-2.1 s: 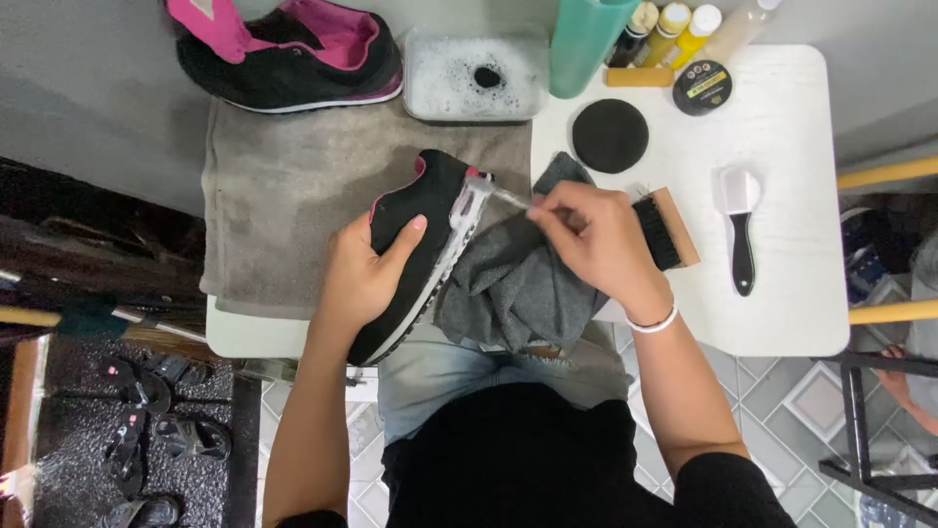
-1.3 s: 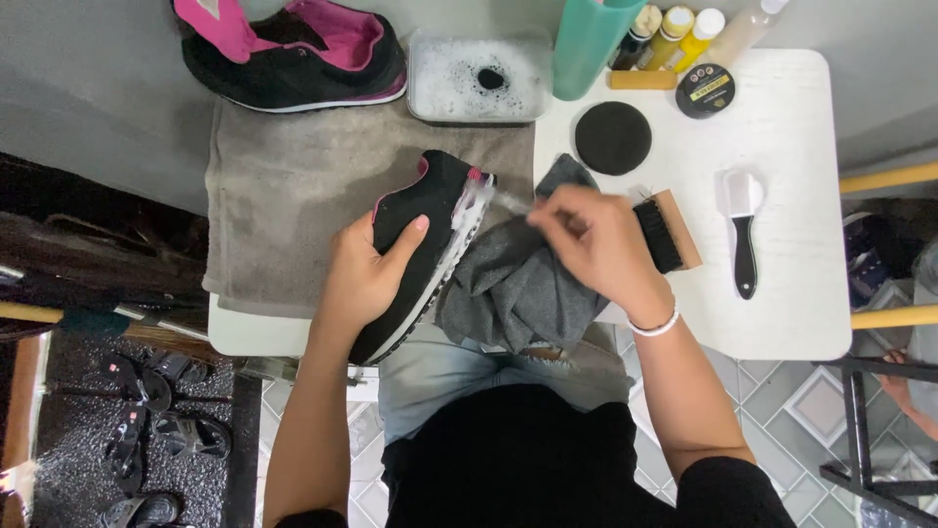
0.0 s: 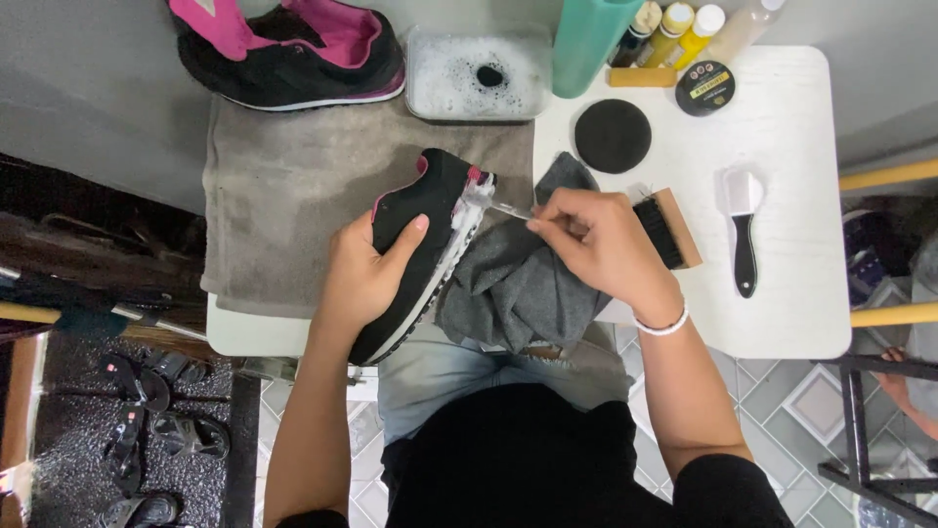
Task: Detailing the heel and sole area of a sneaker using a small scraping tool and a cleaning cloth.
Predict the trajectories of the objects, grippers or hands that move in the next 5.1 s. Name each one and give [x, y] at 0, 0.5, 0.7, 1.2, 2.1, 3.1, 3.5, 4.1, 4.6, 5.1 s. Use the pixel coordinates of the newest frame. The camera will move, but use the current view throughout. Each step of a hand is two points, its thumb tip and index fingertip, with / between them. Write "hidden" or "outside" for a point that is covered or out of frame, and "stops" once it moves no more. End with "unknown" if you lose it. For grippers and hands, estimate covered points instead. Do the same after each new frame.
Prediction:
clear-handled toothbrush: [522, 214] [518, 214] [523, 207] [526, 207] [511, 229] [527, 212] [515, 236] [519, 230] [537, 224] [529, 227]
left hand: [422, 206]/[416, 244] [425, 207]/[415, 249] [422, 205]/[411, 248] [428, 207]/[417, 251] [407, 212]/[408, 247] [411, 211]/[412, 245] [410, 212]/[409, 249] [416, 217]/[389, 172] [448, 146]/[422, 200] [437, 148]/[428, 197]
right hand: [539, 222]/[539, 234] [529, 217]/[532, 233] [537, 211]/[543, 226] [536, 215]/[538, 227] [525, 235]/[531, 248] [540, 220]/[542, 233] [526, 239]/[532, 253] [532, 241]/[536, 253] [549, 233]/[553, 246] [544, 236]/[546, 252]

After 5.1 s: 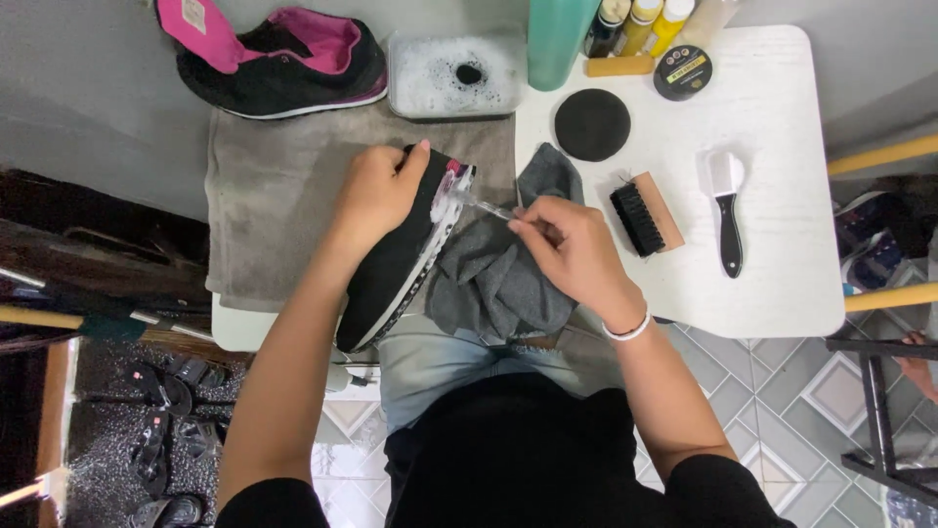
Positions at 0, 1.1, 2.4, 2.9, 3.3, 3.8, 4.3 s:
clear-handled toothbrush: [501, 214] [464, 303] [426, 351] [445, 327] [464, 301] [482, 271] [508, 202]
right hand: [517, 222]/[519, 237] [472, 312]/[491, 330] [435, 368]/[448, 372] [453, 343]/[465, 351] [470, 315]/[481, 328] [494, 280]/[500, 294] [516, 210]/[521, 221]

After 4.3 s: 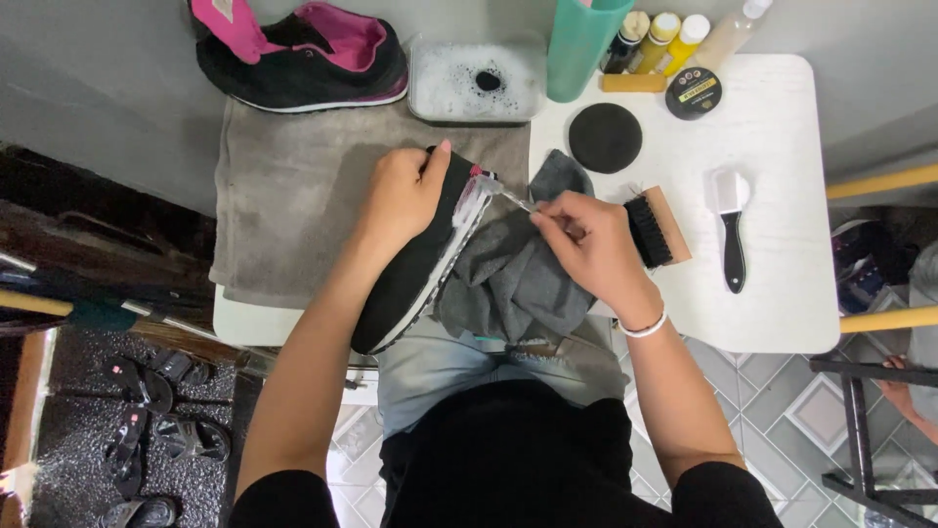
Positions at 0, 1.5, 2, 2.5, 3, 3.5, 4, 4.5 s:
clear-handled toothbrush: [528, 207] [518, 206] [525, 216] [527, 204] [515, 232] [497, 290] [482, 326] [516, 264]
left hand: [438, 145]/[433, 191] [436, 147]/[432, 192] [439, 148]/[431, 196] [431, 198]/[396, 196] [431, 199]/[399, 217] [425, 204]/[403, 225] stops
right hand: [535, 215]/[540, 226] [527, 210]/[533, 223] [540, 224]/[543, 233] [539, 213]/[542, 226] [525, 242]/[527, 253] [507, 299]/[511, 314] [495, 335]/[501, 351] [527, 270]/[528, 283]

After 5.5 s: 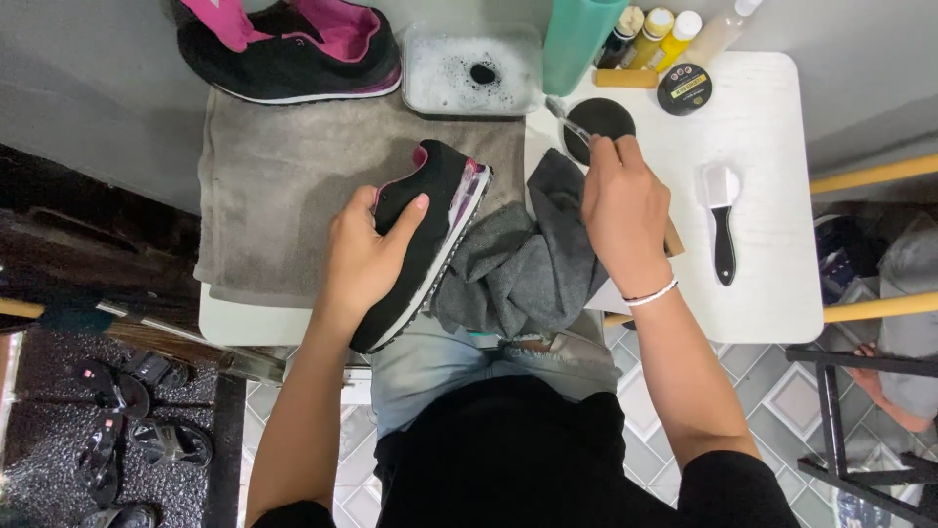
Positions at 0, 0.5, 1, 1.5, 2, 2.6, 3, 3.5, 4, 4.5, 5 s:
clear-handled toothbrush: [583, 135] [548, 147] [537, 130] [549, 140] [560, 158] [523, 189] [512, 199] [508, 221] [510, 223] [546, 192] [510, 245]
left hand: [421, 195]/[396, 214] [420, 197]/[396, 219] [422, 195]/[396, 218] [418, 199]/[397, 218] [408, 212]/[400, 235] [417, 209]/[405, 232] [416, 212]/[405, 234] [418, 206]/[409, 228] [418, 207]/[409, 231] [421, 216]/[411, 240] [420, 209]/[418, 234]
right hand: [599, 160]/[593, 147] [561, 167]/[559, 159] [546, 140]/[540, 136] [560, 165]/[555, 159] [572, 178]/[569, 175] [542, 204]/[531, 194] [531, 220]/[520, 215] [530, 237]/[520, 241] [535, 226]/[528, 238] [569, 205]/[560, 203] [530, 262]/[520, 266]

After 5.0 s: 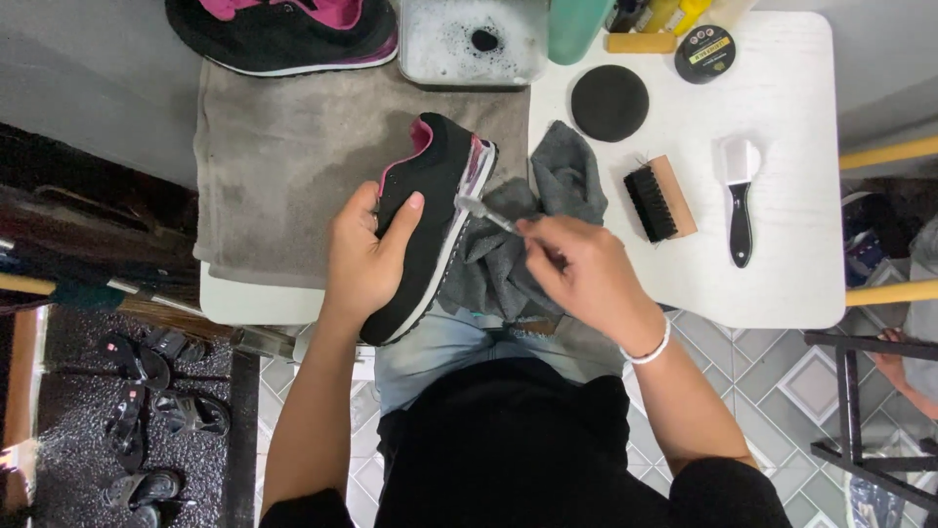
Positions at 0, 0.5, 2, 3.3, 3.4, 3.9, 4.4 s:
black and pink sneaker: [428, 229] [425, 233] [323, 168] [360, 181] [363, 185] [363, 189] [373, 194]
clear-handled toothbrush: [509, 224] [486, 289] [509, 128] [484, 127] [470, 118] [449, 141] [496, 83]
left hand: [414, 186]/[412, 213] [412, 194]/[408, 218] [283, 155]/[300, 170] [314, 167]/[325, 186] [325, 172]/[333, 195] [324, 160]/[337, 187] [334, 181]/[347, 205]
right hand: [530, 242]/[519, 247] [511, 306]/[502, 315] [530, 159]/[517, 135] [504, 136]/[500, 137] [488, 129]/[488, 129] [465, 139]/[489, 160] [529, 97]/[526, 99]

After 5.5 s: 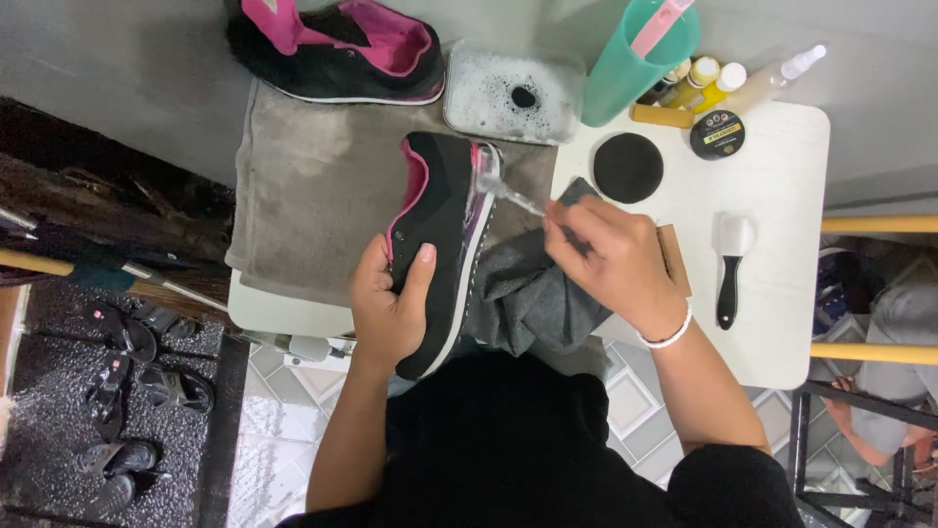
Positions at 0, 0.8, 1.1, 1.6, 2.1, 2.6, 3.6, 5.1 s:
black and pink sneaker: [440, 249] [439, 248] [429, 246] [427, 235] [426, 234] [422, 229] [405, 215] [374, 191]
clear-handled toothbrush: [535, 208] [535, 248] [551, 191] [495, 221] [503, 222] [499, 233] [484, 256] [481, 283]
left hand: [417, 242]/[424, 265] [401, 229]/[414, 240] [384, 216]/[402, 211] [389, 232]/[400, 219] [387, 232]/[398, 219] [381, 227]/[391, 216] [369, 223]/[375, 208] [350, 206]/[350, 194]
right hand: [548, 219]/[554, 228] [547, 258]/[548, 273] [570, 214]/[561, 207] [510, 242]/[501, 245] [517, 244]/[504, 241] [514, 254]/[499, 253] [497, 275]/[485, 278] [497, 303]/[485, 303]

